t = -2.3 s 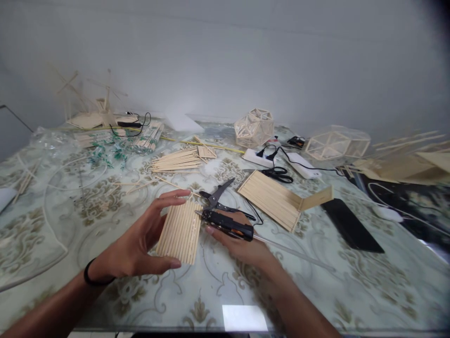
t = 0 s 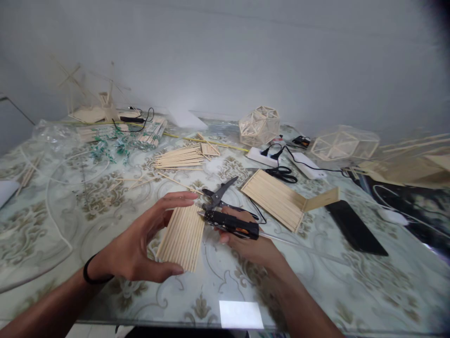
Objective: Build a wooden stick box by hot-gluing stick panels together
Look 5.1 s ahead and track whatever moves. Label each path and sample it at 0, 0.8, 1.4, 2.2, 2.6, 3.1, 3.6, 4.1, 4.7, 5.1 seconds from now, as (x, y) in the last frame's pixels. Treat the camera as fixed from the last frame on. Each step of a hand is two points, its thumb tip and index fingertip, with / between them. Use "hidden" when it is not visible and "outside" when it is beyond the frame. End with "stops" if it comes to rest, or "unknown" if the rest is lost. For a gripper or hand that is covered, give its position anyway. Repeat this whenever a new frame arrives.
small wooden stick panel: (181, 237) (180, 233) (181, 231) (181, 228) (183, 230) (176, 213) (178, 207) (184, 216) (180, 214) (172, 201)
black hot glue gun: (232, 223) (234, 225) (233, 228) (232, 229) (232, 220) (208, 209) (197, 222) stops
large wooden stick base panel: (274, 199) (274, 199) (274, 199) (274, 199) (274, 199) (274, 199) (274, 199) (271, 197) (291, 189) (307, 183)
narrow wooden stick panel: (322, 199) (322, 199) (322, 199) (322, 199) (322, 199) (322, 199) (322, 199) (318, 197) (347, 187) (372, 178)
left hand: (182, 280)/(191, 205) (182, 274)/(186, 199) (184, 268)/(186, 198) (184, 267)/(184, 197) (184, 268)/(186, 197) (178, 247)/(175, 184) (180, 234)/(172, 174) (187, 242)/(188, 191) (182, 227)/(172, 172) (174, 212)/(176, 208)
right hand: (217, 239)/(220, 234) (220, 243)/(221, 237) (221, 249)/(221, 242) (216, 247)/(220, 243) (212, 232)/(217, 232) (210, 220)/(207, 211) (270, 215)/(268, 204) (303, 191)/(308, 190) unknown

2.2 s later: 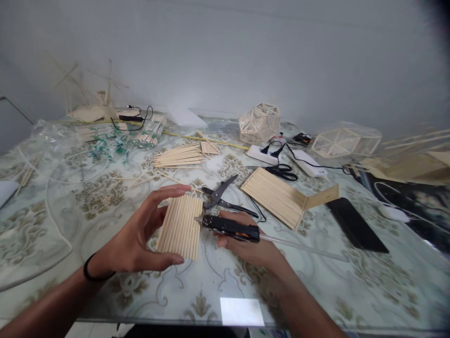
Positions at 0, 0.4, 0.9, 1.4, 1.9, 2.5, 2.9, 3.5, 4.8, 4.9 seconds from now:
small wooden stick panel: (180, 227) (181, 229) (174, 212) (177, 205) (183, 214) (179, 212) (171, 200) (51, 215) (84, 247) (81, 254)
black hot glue gun: (231, 227) (231, 219) (208, 207) (196, 220) stops
large wooden stick base panel: (275, 196) (275, 196) (275, 196) (275, 196) (271, 194) (291, 187) (307, 180) (125, 256) (127, 286) (124, 291)
narrow wooden stick panel: (323, 197) (323, 197) (323, 197) (323, 197) (319, 194) (348, 184) (373, 175) (125, 183) (131, 222) (131, 226)
left hand: (183, 266)/(182, 196) (183, 266)/(185, 196) (177, 246)/(173, 182) (179, 233)/(171, 172) (186, 240)/(186, 190) (181, 225)/(171, 171) (172, 210)/(175, 207) (62, 225)/(70, 221) (98, 247)/(94, 255) (96, 251)/(93, 260)
right hand: (215, 246)/(219, 241) (211, 230)/(216, 230) (209, 219)/(207, 210) (269, 213)/(267, 202) (303, 189)/(308, 187) unknown

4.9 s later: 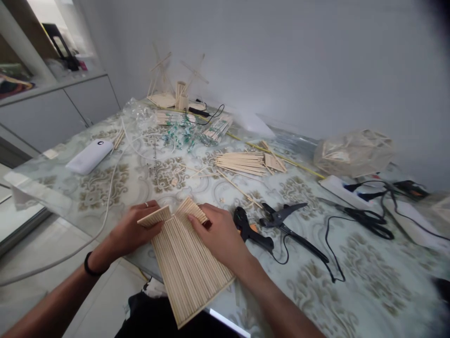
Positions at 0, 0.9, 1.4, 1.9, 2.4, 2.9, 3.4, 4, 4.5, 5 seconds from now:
small wooden stick panel: (155, 218) (156, 227) (160, 226) (202, 234) hidden hidden hidden hidden hidden hidden
large wooden stick base panel: (191, 268) (184, 269) (191, 296) (240, 334) (252, 337) (245, 331) outside outside (247, 332) (243, 329)
narrow wooden stick panel: (193, 210) (186, 223) (200, 234) (255, 263) (249, 260) (243, 258) (259, 279) (267, 280) (246, 259) (238, 259)
left hand: (165, 220)/(162, 226) (167, 231)/(179, 219) (195, 243)/(213, 225) (231, 244)/(231, 251) (236, 235)/(239, 255) (231, 225)/(227, 234) (234, 233)/(225, 241) (239, 237)/(236, 236) (224, 215)/(229, 227) (228, 218)/(223, 226)
right hand: (190, 215)/(193, 226) (188, 227)/(192, 240) (201, 234)/(196, 241) (221, 240)/(211, 248) (223, 236)/(217, 250) (209, 243)/(214, 243) (232, 239)/(250, 273) (237, 241)/(258, 275) (222, 226)/(217, 238) (227, 230)/(220, 230)

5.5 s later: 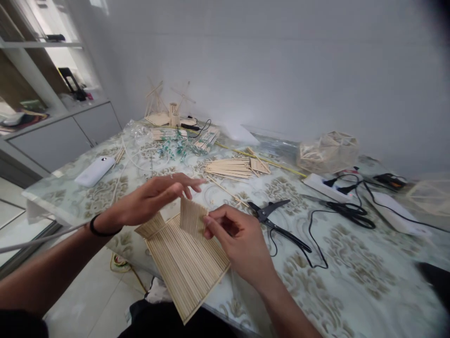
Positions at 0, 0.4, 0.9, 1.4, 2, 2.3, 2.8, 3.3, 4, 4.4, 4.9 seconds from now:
small wooden stick panel: (150, 227) (149, 224) (151, 220) (150, 220) (150, 223) (150, 223) (150, 223) (150, 223) (162, 211) (194, 206) (208, 213)
black hot glue gun: (254, 220) (254, 220) (254, 220) (254, 220) (254, 220) (254, 220) (254, 220) (254, 220) (239, 224) (267, 207) (360, 191)
large wooden stick base panel: (187, 262) (181, 261) (178, 260) (178, 262) (180, 264) (180, 264) (180, 264) (181, 264) (196, 250) (225, 242) (239, 235)
narrow wooden stick panel: (193, 217) (178, 218) (171, 221) (169, 224) (172, 228) (173, 228) (172, 227) (174, 228) (176, 214) (207, 208) (224, 214)
left hand: (183, 187)/(204, 186) (129, 228)/(165, 201) (151, 222)/(170, 205) (153, 219)/(171, 206) (154, 218)/(171, 222) (154, 218)/(170, 222) (154, 216)/(170, 221) (154, 218)/(170, 225) (156, 201)/(173, 204) (192, 195)/(202, 202) (213, 212)/(219, 210)
right hand: (203, 216)/(205, 225) (186, 222)/(188, 229) (180, 229)/(181, 237) (177, 233)/(168, 224) (178, 238)/(170, 244) (179, 239)/(170, 242) (182, 242)/(175, 245) (178, 240)/(174, 250) (253, 233)/(242, 223) (279, 214)/(271, 208) (339, 207)/(340, 200)

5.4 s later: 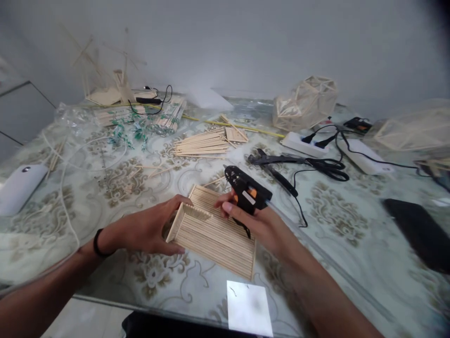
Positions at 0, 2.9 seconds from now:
small wooden stick panel: (175, 223) (192, 256)
black hot glue gun: (247, 191) (263, 228)
narrow wooden stick panel: (197, 213) (214, 236)
left hand: (181, 249)/(196, 213) (188, 284)/(197, 224)
right hand: (222, 202)/(221, 207) (225, 239)/(230, 238)

